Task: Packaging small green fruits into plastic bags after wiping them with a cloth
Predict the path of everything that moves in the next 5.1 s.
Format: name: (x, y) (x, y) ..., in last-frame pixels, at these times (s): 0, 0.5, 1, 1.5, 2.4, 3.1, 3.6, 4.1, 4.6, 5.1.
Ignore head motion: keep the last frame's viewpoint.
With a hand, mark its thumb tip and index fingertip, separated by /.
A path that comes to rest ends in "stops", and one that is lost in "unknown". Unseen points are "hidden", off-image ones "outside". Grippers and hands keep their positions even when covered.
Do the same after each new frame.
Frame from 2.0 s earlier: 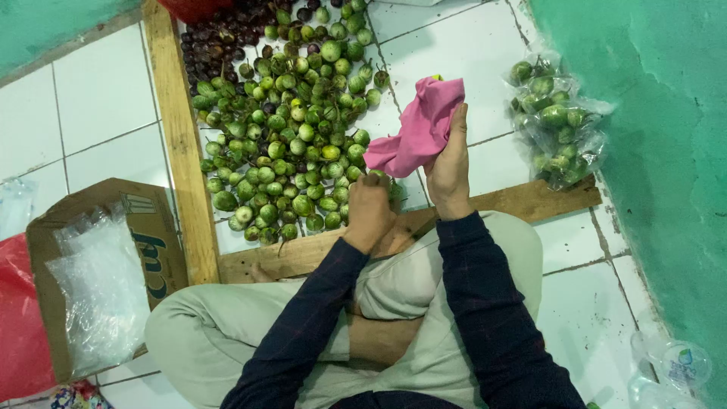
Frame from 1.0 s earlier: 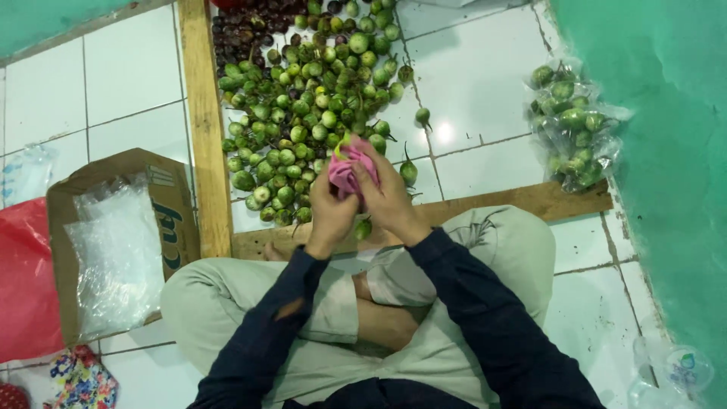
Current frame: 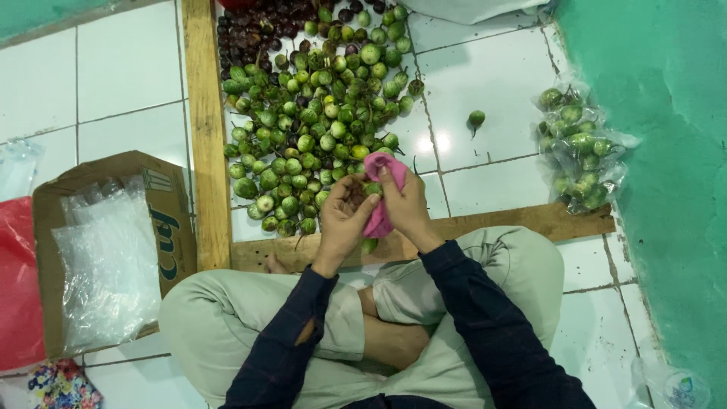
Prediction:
pink cloth: (384, 191) (361, 182) (369, 177) (384, 184) (384, 176) (363, 179) (374, 196) (381, 212) (376, 212) (375, 211)
small round green fruit: (373, 190) (363, 187) (352, 185) (362, 189) (361, 177) (360, 189) (359, 197) (363, 217) stops
left hand: (379, 195)/(367, 174) (354, 188)/(356, 189) (365, 189)/(358, 169) (375, 193)/(363, 169) (356, 184)/(359, 169) (338, 173)/(364, 183) (362, 199)/(361, 184) (369, 222)/(359, 201) (370, 219)/(362, 199) (374, 221)/(367, 201)
right hand: (381, 168)/(375, 174) (352, 186)/(358, 173) (386, 149)/(356, 189) (380, 176)/(374, 188) (383, 154)/(365, 169) (361, 170)/(351, 180) (377, 178)/(370, 196) (377, 196)/(375, 205) (369, 199)/(363, 209) (361, 199)/(363, 203)

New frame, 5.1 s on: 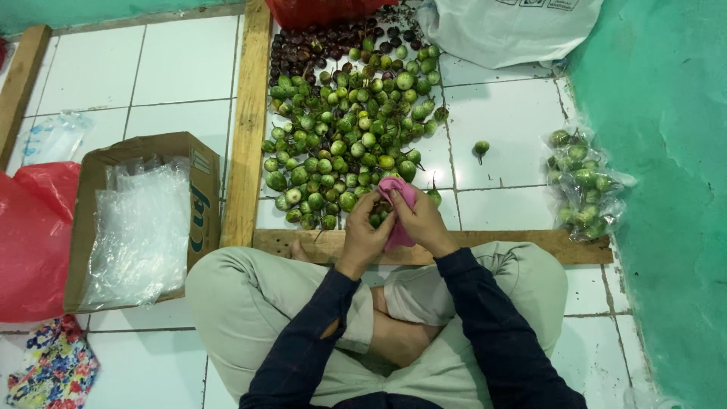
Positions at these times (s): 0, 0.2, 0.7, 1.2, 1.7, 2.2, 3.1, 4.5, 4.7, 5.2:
pink cloth: (398, 204) (411, 193) (431, 191) (472, 175) (517, 153) (551, 143) (522, 149) (423, 178) (402, 174) (416, 166)
small round green fruit: (383, 206) (388, 204) (366, 232) (365, 225) hidden hidden (369, 236) stops
small round green fruit: (480, 148) (480, 148) (480, 148) (480, 148) (480, 148) (480, 148) (448, 137) (405, 186) stops
left hand: (396, 212)/(392, 194) (391, 209)/(382, 194) (375, 238)/(366, 232) (382, 229)/(362, 228) (437, 199)/(429, 186) (469, 174)/(466, 157) (452, 137)/(450, 132) (396, 186)/(402, 180) (389, 185)/(393, 180) (401, 181)/(403, 171)
right hand: (388, 191)/(387, 197) (408, 180)/(405, 192) (438, 172)/(436, 183) (486, 146)/(466, 158) (554, 139)/(539, 133) (598, 128)/(578, 119) (563, 137)/(548, 122) (429, 160)/(418, 180) (394, 174)/(396, 174) (410, 162)/(407, 167)

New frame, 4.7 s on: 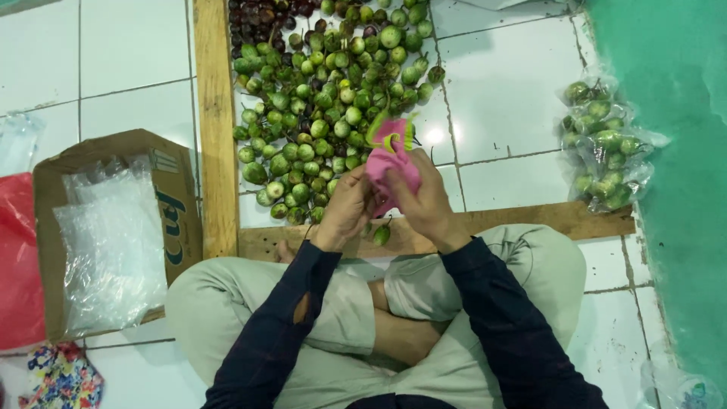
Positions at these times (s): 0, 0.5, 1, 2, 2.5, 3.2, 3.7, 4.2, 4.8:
pink cloth: (392, 168) (408, 157) (398, 169) (397, 168) (408, 165) (406, 172) (399, 179) (393, 176) (404, 166)
small round green fruit: (397, 174) (392, 175) (386, 179) (375, 186) (386, 175) hidden hidden (369, 169) hidden
left hand: (381, 173)/(385, 166) (393, 174)/(394, 160) (393, 179)/(379, 148) (387, 183)/(378, 146) (393, 184)/(388, 154) (390, 184)/(390, 154) (379, 167)/(393, 158) (364, 162)/(375, 165) (350, 243)/(342, 245)
right hand: (383, 170)/(386, 169) (401, 153)/(397, 158) (387, 161)/(391, 162) (386, 173)/(388, 164) (396, 165)/(388, 165) (397, 167)/(395, 180) (400, 164)/(391, 192) (390, 183)/(387, 183) (403, 177)/(404, 171)

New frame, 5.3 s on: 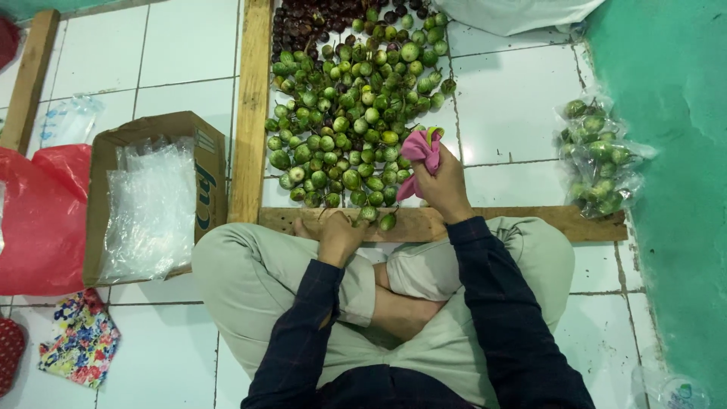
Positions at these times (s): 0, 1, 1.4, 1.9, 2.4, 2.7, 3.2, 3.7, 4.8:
pink cloth: (419, 153) (369, 149) stops
small round green fruit: (368, 214) (368, 214) (368, 214) (368, 214) (368, 214) (368, 214) (368, 214) (368, 214) (343, 171)
small clear plastic bag: hidden hidden hidden (184, 182) (135, 190) (161, 168) (318, 169) (340, 157) (340, 163)
left hand: (365, 224)/(350, 229) (318, 225)/(311, 207) (216, 227)/(206, 213) (188, 219)/(192, 220) (120, 189)/(145, 195) (178, 166)/(196, 169) (324, 173)/(324, 168) (316, 157)/(318, 158) (327, 156)/(332, 152)
right hand: (414, 160)/(417, 158) (361, 169)/(370, 137) (271, 203)/(273, 185) (190, 198)/(186, 189) (150, 203)/(125, 186) (201, 207)/(185, 191) (330, 161)/(329, 157) (372, 197)/(374, 190) (339, 184)/(344, 162)

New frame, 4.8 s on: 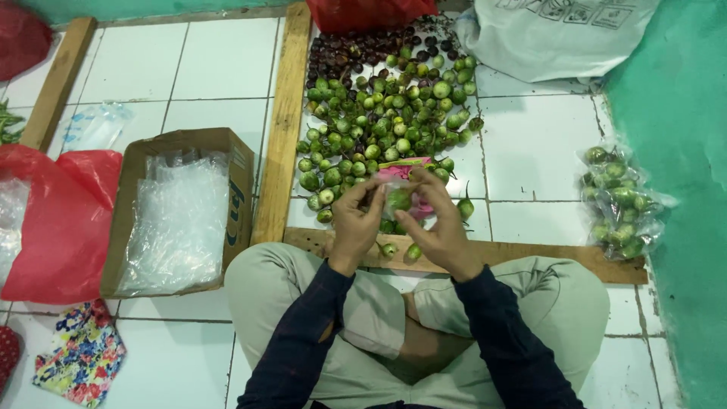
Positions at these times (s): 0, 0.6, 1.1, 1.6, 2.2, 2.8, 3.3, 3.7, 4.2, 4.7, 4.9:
small round green fruit: (389, 250) (389, 250) (389, 250) (389, 250) (389, 250) (391, 245) (386, 218) hidden hidden hidden hidden
small oval green fruit: (412, 253) (412, 253) (417, 237) (424, 210) (386, 203) hidden hidden hidden hidden hidden hidden
small clear plastic bag: (396, 193) (400, 204) (396, 202) (395, 205) (385, 201) (384, 208) (384, 213) (384, 212) (389, 209) (397, 203) (401, 200)
left hand: (383, 185)/(387, 181) (389, 187)/(393, 184) (380, 187)/(384, 187) (381, 189)/(383, 188) (370, 182)/(379, 184) (371, 189)/(377, 190) (376, 190)/(380, 191) (381, 193)/(385, 191) (374, 193)/(378, 183) (364, 196)/(366, 177) (366, 193)/(370, 180)
right hand: (396, 213)/(401, 192) (416, 200)/(416, 188) (416, 250)/(426, 255) (414, 218)/(416, 194) (396, 197)/(391, 185) (389, 253)/(390, 242) (382, 226)/(385, 203) (388, 208)/(393, 192) (377, 226)/(412, 168) (423, 180)/(423, 185) (424, 180)/(424, 181)

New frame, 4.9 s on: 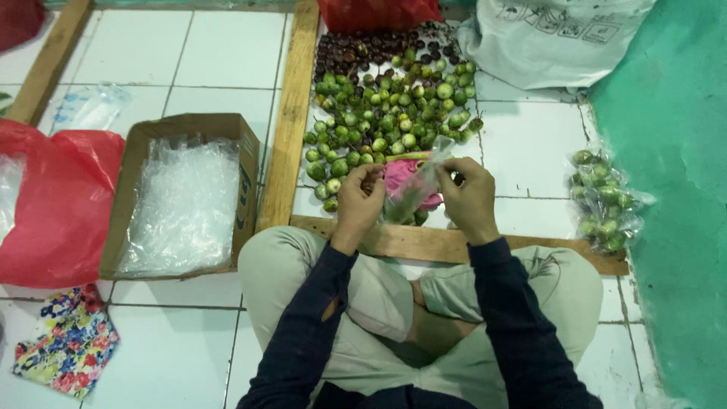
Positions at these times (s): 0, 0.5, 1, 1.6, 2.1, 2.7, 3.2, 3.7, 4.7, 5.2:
small clear plastic bag: (413, 187) (408, 193) (418, 191) (425, 189) (425, 188) (419, 194) (428, 200) (425, 207) (438, 214) (429, 223)
left hand: (379, 180)/(382, 168) (414, 197)/(418, 177) (406, 181)/(411, 180) (423, 205)/(416, 178) (416, 192)/(410, 199) (418, 201)/(406, 205) (423, 208)/(430, 217) (431, 216)/(425, 209) (433, 224)/(429, 227) (438, 203)/(439, 214)
right hand: (437, 168)/(438, 169) (414, 201)/(412, 199) (415, 195)/(416, 201) (425, 186)/(423, 192) (407, 212)/(411, 202) (411, 201)/(417, 181) (478, 171)/(479, 159) (443, 200)/(434, 189) (449, 191)/(438, 200) (434, 211)/(426, 221)

